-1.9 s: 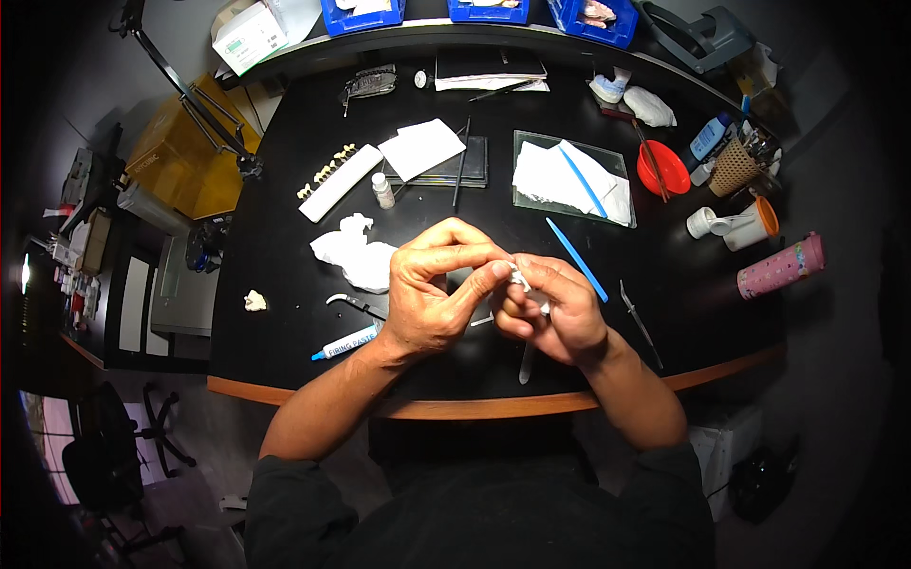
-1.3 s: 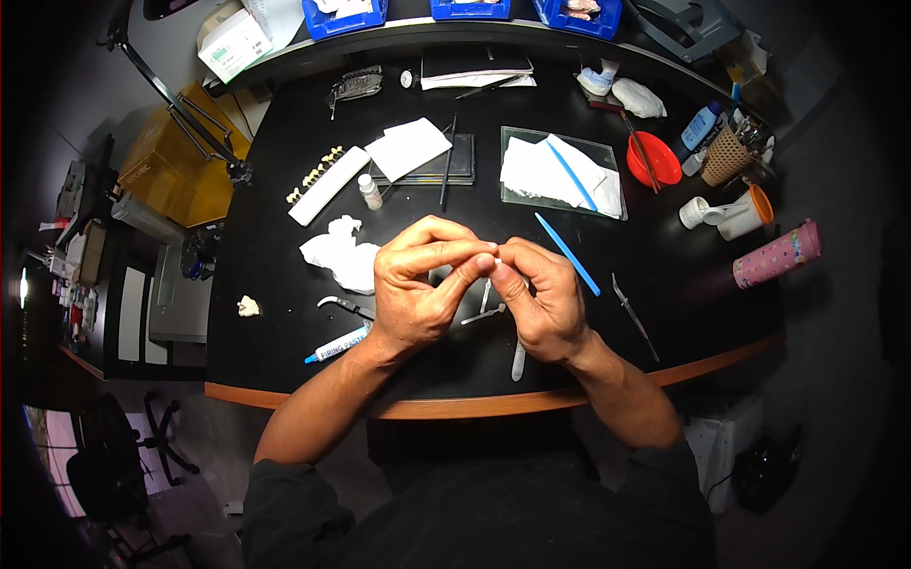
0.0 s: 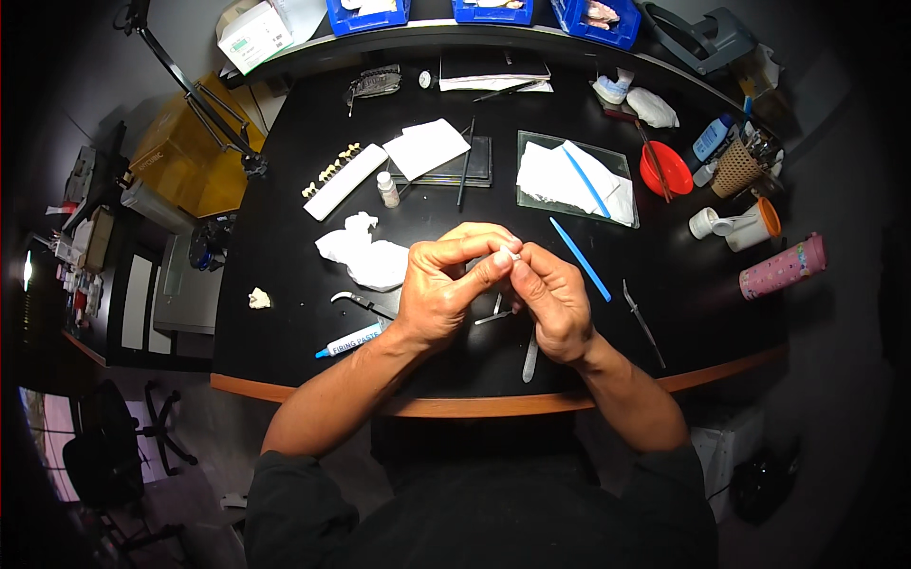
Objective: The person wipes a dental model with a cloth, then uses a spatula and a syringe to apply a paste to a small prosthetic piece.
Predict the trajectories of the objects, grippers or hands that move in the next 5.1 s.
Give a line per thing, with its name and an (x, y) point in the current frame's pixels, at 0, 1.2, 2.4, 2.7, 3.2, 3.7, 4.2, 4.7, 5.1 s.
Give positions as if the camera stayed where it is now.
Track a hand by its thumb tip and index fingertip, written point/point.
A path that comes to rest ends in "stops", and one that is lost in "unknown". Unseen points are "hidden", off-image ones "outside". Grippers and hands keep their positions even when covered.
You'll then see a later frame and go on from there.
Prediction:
twisted white tissue: (512, 256) (494, 255) hidden hidden (529, 282) (530, 275) (537, 309) (506, 293) (514, 282)
left hand: (503, 261)/(512, 250) (470, 218)/(487, 206) (502, 268)/(510, 258) (507, 273)/(514, 259) (503, 265)/(522, 252) (508, 253)/(512, 245) (544, 289)/(539, 278) (529, 277)/(529, 267) (537, 281)/(543, 266)
right hand: (511, 267)/(495, 271) (550, 235)/(523, 248) (512, 271)/(500, 260) (518, 265)/(500, 278) (538, 244)/(521, 289) (560, 234)/(519, 255) (596, 219)/(559, 235) (582, 221)/(550, 240) (576, 223)/(544, 237)

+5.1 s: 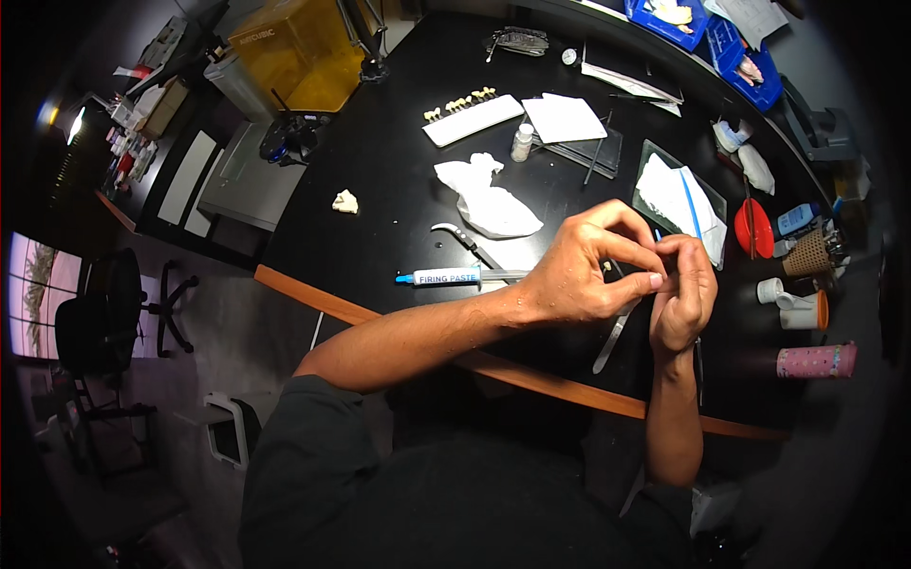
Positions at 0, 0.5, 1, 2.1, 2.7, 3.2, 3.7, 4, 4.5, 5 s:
twisted white tissue: (628, 275) (639, 266) (640, 272) (410, 281) (594, 210) (565, 272) (570, 224) stops
firing paste syringe: (461, 276) (461, 276) (461, 276) (513, 322) (655, 268) (650, 253) (643, 244) (644, 248) (643, 257) (643, 260)
small blue syringe cap: (404, 279) (404, 279) (404, 279) (463, 306) (521, 309) (562, 311) (565, 323) stops
left hand: (651, 281)/(660, 270) (637, 254)/(646, 234) (637, 247)/(648, 230) (463, 310)/(470, 295) (610, 250)/(584, 245) (564, 326)/(540, 293) (583, 232)/(581, 216) (584, 223)/(588, 215) (590, 231)/(596, 216) (593, 236)/(596, 223)
right hand: (691, 244)/(659, 245) (648, 256)/(640, 234) (647, 256)/(633, 239) (534, 337)/(538, 322) (659, 279)/(669, 263) (651, 269)/(659, 257) (655, 274)/(657, 250) (660, 273)/(668, 262) (667, 285)/(674, 277) (667, 287)/(675, 282)

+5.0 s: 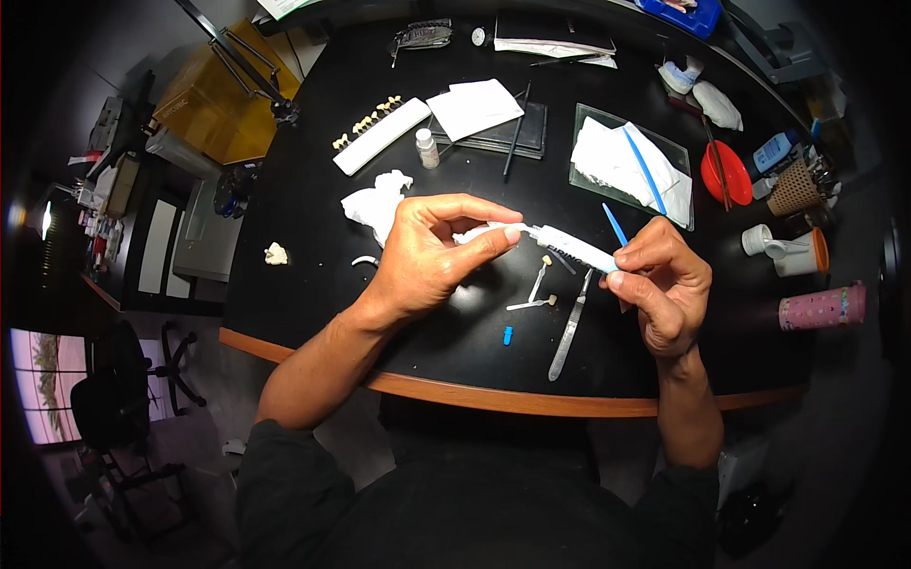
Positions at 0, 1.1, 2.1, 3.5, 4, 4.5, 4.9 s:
twisted white tissue: (481, 233) (488, 252) (487, 259) (492, 261) (491, 253) (510, 257) (525, 270)
firing paste syringe: (581, 250) (579, 249) hidden (588, 243) (601, 236) (576, 233) (576, 233)
left hand: (513, 237)/(517, 221) (514, 235)/(524, 218) (510, 229)/(521, 213) (506, 224)/(523, 219) (498, 222)/(499, 222) (527, 268)/(518, 241) (538, 285)/(548, 259)

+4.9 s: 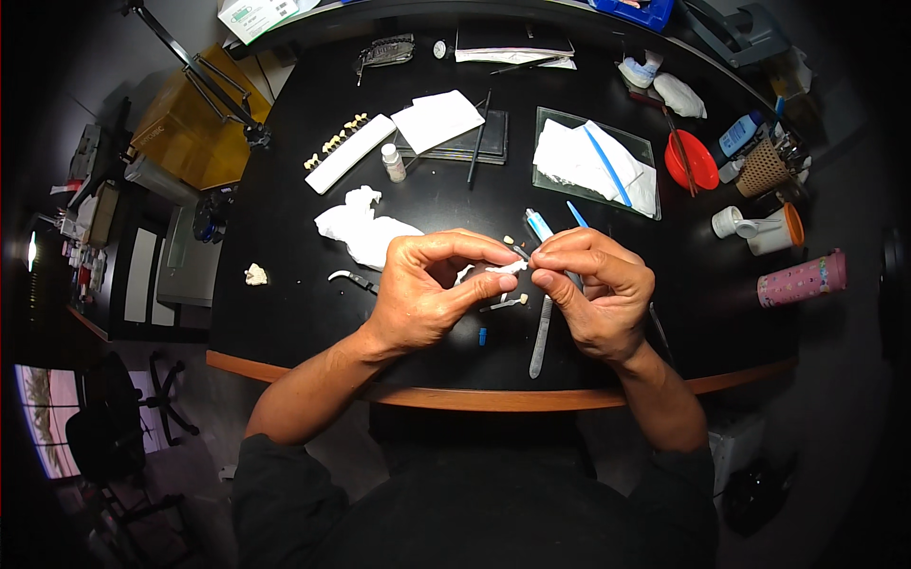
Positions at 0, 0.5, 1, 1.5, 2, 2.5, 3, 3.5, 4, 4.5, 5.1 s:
twisted white tissue: (491, 272) (516, 275) (520, 280) (523, 282) (523, 282) (499, 248) (309, 174) (381, 213) (395, 216) (381, 259) (387, 271)
left hand: (506, 285)/(513, 259) (512, 289)/(515, 269) (514, 294)/(517, 277) (517, 298)/(517, 281) (515, 298)/(511, 287) (491, 261)/(491, 250) (288, 158)/(293, 136) (397, 192)/(402, 191) (396, 219)/(402, 212) (383, 272)/(384, 260) (386, 288)/(392, 275)
right hand: (535, 278)/(538, 263) (530, 288)/(532, 269) (528, 290)/(533, 271) (528, 291)/(539, 276) (527, 294)/(540, 283) (530, 288)/(523, 263) (540, 242)/(560, 257) (438, 253)/(436, 248) (436, 241)/(434, 237) (433, 255)/(429, 251) (432, 266)/(425, 259)

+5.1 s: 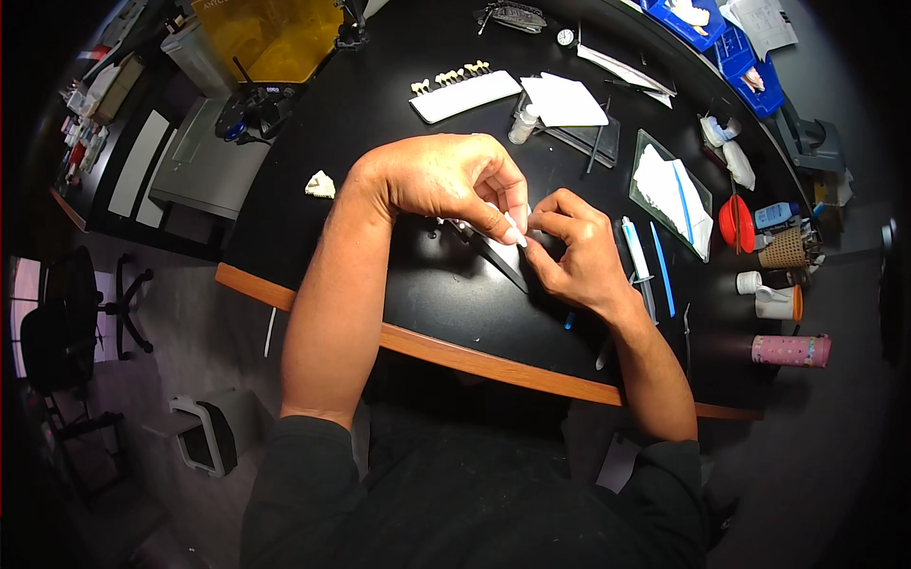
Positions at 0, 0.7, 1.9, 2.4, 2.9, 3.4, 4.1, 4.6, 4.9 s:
twisted white tissue: (510, 228) (513, 222) (546, 202) (588, 177) (587, 175) (592, 175) (598, 199) (597, 201) (586, 200)
small white prosthetic piece: hidden (532, 219) (584, 210) (604, 203) (595, 200) (600, 196) (630, 208) stops
left hand: (508, 245)/(510, 233) (515, 239)/(514, 227) (573, 214)/(570, 205) (592, 199)/(586, 184) (591, 196)/(586, 183) (595, 193)/(589, 177) (607, 213)/(616, 197) (611, 221)/(620, 204) (612, 221)/(622, 204)
right hand: (533, 236)/(527, 227) (542, 225)/(538, 218) (592, 215)/(630, 164) (610, 208)/(668, 162) (604, 210)/(658, 157) (608, 208)/(649, 156) (627, 221)/(674, 164) (628, 225)/(668, 168) (629, 224)/(668, 169)

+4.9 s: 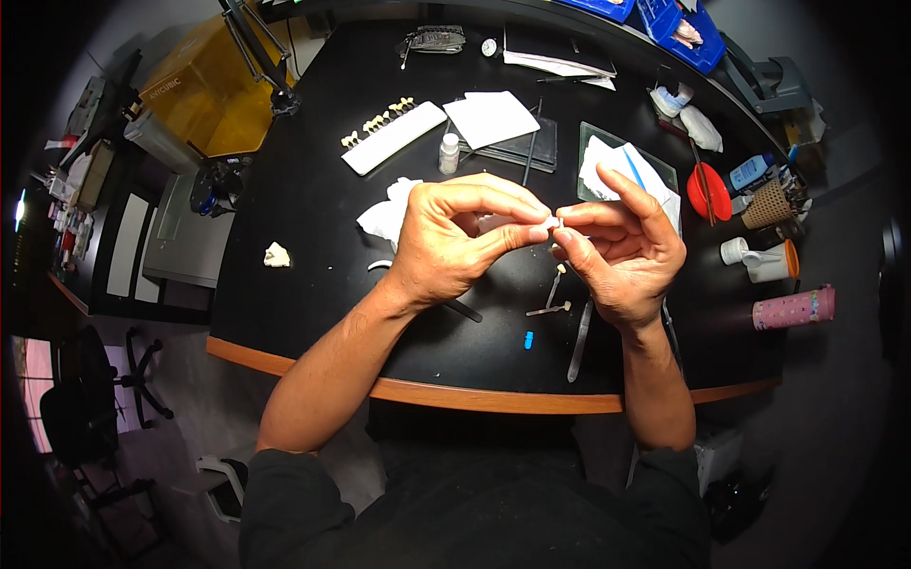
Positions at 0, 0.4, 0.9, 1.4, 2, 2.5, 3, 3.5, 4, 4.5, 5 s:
twisted white tissue: (505, 223) (503, 225) (505, 224) (505, 226) (514, 219) (515, 226) (501, 254) (520, 252) (540, 218) (494, 173) (459, 181)
small white prosthetic piece: (558, 223) (556, 224) (554, 223) (552, 224) (546, 203) (551, 204) (546, 198) (550, 204) (552, 214) (507, 171) hidden
left hand: (539, 237)/(544, 218) (539, 238)/(543, 221) (541, 239)/(545, 222) (538, 240)/(542, 223) (534, 210)/(540, 198) (536, 209)/(543, 199) (522, 197)/(538, 197) (525, 207)/(539, 203) (529, 219)/(539, 205) (495, 183)/(499, 160) (455, 149)/(460, 131)
right hand: (560, 235)/(591, 165) (559, 234)/(590, 165) (557, 235)/(586, 167) (557, 235)/(581, 169) (557, 225)/(573, 184) (557, 221)/(567, 198) (561, 222)/(570, 201) (546, 225)/(561, 221) (543, 231)/(556, 229) (698, 211)/(699, 206) (551, 301)/(579, 251)

